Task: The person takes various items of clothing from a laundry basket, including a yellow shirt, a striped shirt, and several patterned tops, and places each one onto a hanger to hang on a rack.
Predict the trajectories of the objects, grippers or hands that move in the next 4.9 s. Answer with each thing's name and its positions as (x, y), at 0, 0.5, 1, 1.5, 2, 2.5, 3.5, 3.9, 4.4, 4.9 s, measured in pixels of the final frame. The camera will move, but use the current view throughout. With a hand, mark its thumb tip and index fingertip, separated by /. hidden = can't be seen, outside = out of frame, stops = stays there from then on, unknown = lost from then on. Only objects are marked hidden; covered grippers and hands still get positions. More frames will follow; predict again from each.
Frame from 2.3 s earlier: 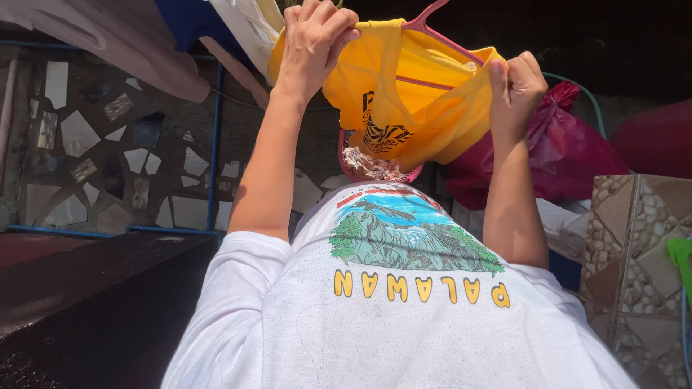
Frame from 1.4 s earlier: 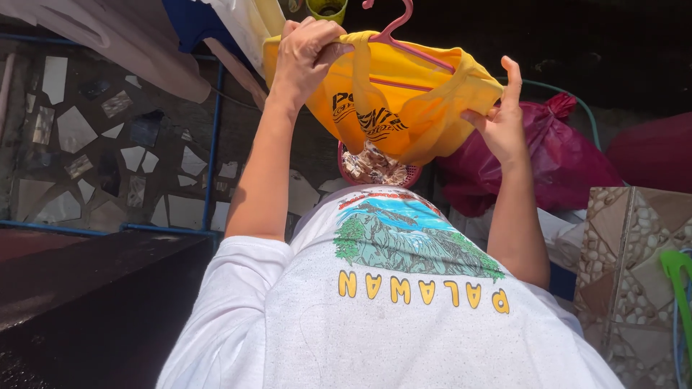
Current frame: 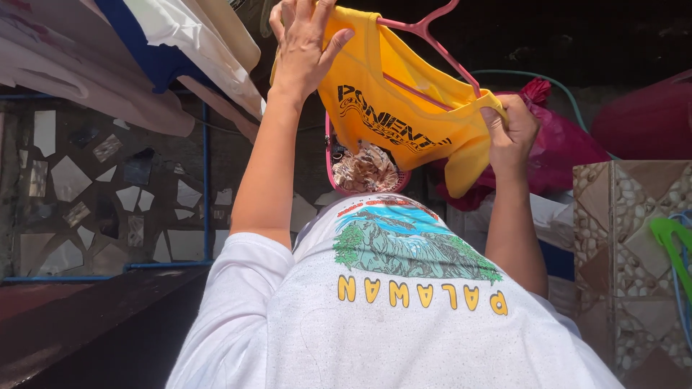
yellow printed shirt: (395, 108) (394, 80) outside outside (299, 30) stops
pink hanger: (424, 38) outside outside hidden hidden hidden hidden hidden outside hidden
red, blue and cream striped shirt: hidden (331, 134) (331, 134) (331, 134) (331, 134) (331, 134) (341, 94) (329, 67) outside (320, 58)
left hand: (352, 33)/outside outside outside outside (376, 145)/(390, 111) (349, 136)/(349, 108) (329, 139)/(328, 124) (349, 144)/(347, 112) (364, 110)/(361, 90) (361, 64)/(362, 33)
right hand: (481, 105)/(486, 106) (454, 38)/(464, 47) outside outside (399, 84)/(399, 81) (389, 124)/(388, 122) (367, 130)/(363, 128) (360, 126)/(358, 120) (380, 99)/(384, 78) (434, 67)/(421, 47)

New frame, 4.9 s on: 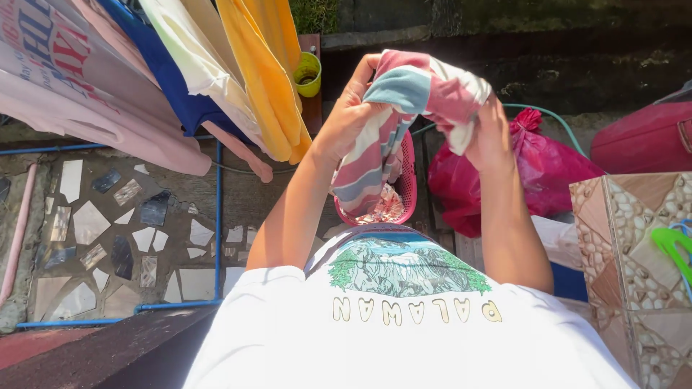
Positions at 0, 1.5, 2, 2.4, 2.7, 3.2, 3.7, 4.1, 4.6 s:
red, blue and cream striped shirt: (400, 103) (406, 121) (419, 131) (436, 131) (482, 161) (525, 169) (514, 169) (590, 226) (660, 286)
left hand: (398, 100)/(397, 69) (427, 67)/(423, 60) (405, 51)/(388, 58) (403, 64)/(386, 85) (472, 142)/(473, 125) (481, 103)/(478, 93) (417, 107)/(441, 96) (502, 175)/(523, 177) outside
right hand: (474, 99)/(455, 79) (395, 157)/(426, 101) (449, 126)/(466, 86) (507, 98)/(502, 102) (561, 109)/(549, 112) (593, 171)/(609, 167) (596, 163)/(584, 149) (673, 211)/(683, 203) outside

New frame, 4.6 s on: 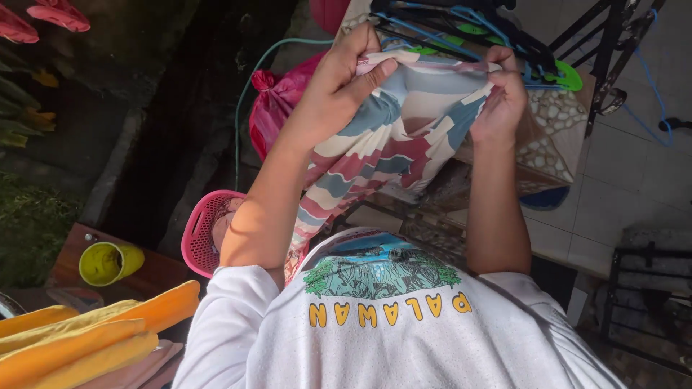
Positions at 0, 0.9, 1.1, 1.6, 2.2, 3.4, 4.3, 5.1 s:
red, blue and cream striped shirt: (384, 135) (390, 129) (386, 131) (335, 96) (159, 177) (115, 236) (116, 188) (17, 206)
black hanger: (454, 27) (420, 19) (431, 8) outside (187, 87) (101, 185) (120, 137) (39, 124)
left hand: (396, 67)/(374, 72) (380, 43)/(379, 32) (376, 52)/(383, 51) (297, 46)/(314, 33) (121, 157)/(110, 126) (89, 224)/(82, 235) (141, 146)/(130, 146) (25, 146)/outside
right hand: (496, 75)/(491, 59) (468, 62)/(470, 48) (479, 61)/(479, 47) (460, 47)/(468, 34) (275, 53)/(275, 42) (207, 132)/(188, 134) (207, 120)/(186, 113) (123, 130)/(67, 103)

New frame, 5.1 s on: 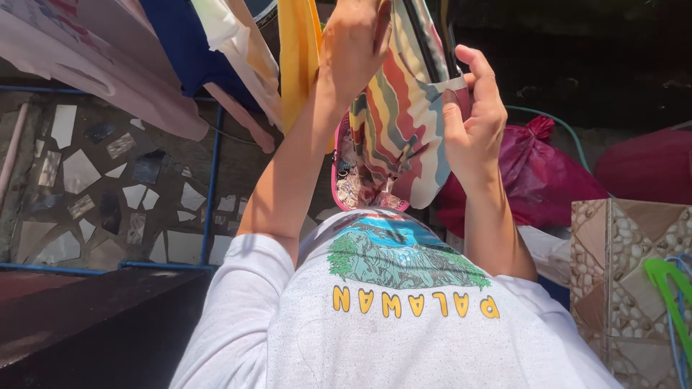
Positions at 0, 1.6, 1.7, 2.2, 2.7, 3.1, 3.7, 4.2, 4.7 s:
red, blue and cream striped shirt: (405, 119) (340, 122) (336, 66) stops
white tank top: hidden (376, 138) (376, 138) (376, 138) (376, 138) (372, 142) (396, 105) (406, 99) (415, 110)
right hand: (448, 101)/(461, 53) (366, 18)/(371, 30) (372, 34)/(375, 44) (402, 88)/(400, 82) (388, 154)/(385, 148) (389, 164)/(387, 156) (426, 101)/(426, 92) (435, 114)/(441, 82) (436, 98)/(425, 93)

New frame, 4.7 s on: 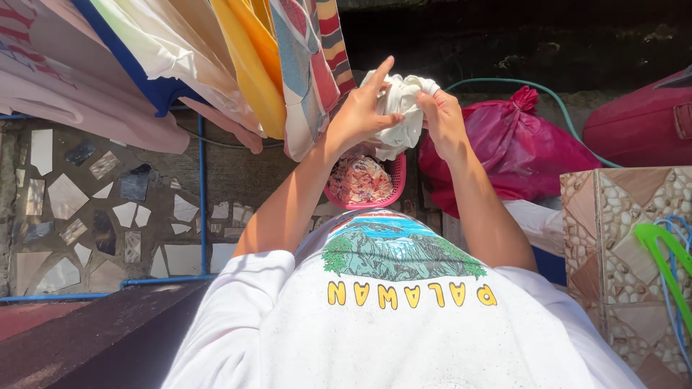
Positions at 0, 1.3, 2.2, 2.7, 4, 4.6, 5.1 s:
white tank top: (400, 111) (415, 118) (550, 221) (564, 226) (437, 104) (348, 106) (342, 115)
blue plastic hanger: hidden hidden outside (687, 222) (547, 129) (428, 81) (413, 64)
left hand: (400, 112)/(389, 63) (420, 50)/(421, 49) (632, 183)/(648, 185) (640, 207)/(666, 208) (439, 52)/(451, 51) (365, 78)/(371, 59) (355, 71)/(349, 60)
right hand: (420, 97)/(408, 92) (496, 121)/(496, 111) (602, 237)/(620, 232) (663, 284)/(691, 283) (591, 164)/(595, 166) (469, 94)/(480, 95) (446, 68)/(456, 62)

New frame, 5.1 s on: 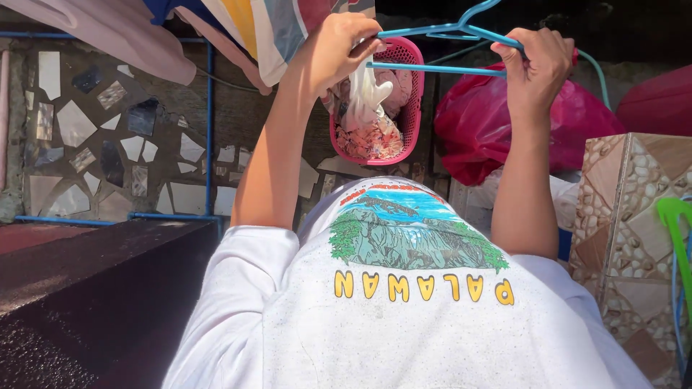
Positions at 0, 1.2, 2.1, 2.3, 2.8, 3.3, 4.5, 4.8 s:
white tank top: (362, 92) (346, 89) (352, 99) (355, 101) (375, 90) (395, 83) (393, 87) (387, 91)
blue plastic hanger: (454, 43) outside (465, 13) (442, 18) (408, 40) (411, 40) (418, 24) (439, 43)
left hand: (384, 43)/(378, 30) (323, 6)/outside (350, 36)/(346, 23) (342, 38)/(339, 27) (323, 53)/(324, 47) (341, 63)/(338, 55) (336, 37)/(336, 39) (371, 44)/(374, 33)
right hand: (490, 48)/(502, 42) (394, 127)/(375, 92) (386, 122)/(373, 102) (388, 127)/(378, 109) (487, 64)/(483, 69) (476, 36)/(464, 42) (483, 64)/(489, 56) (458, 60)/(479, 51)

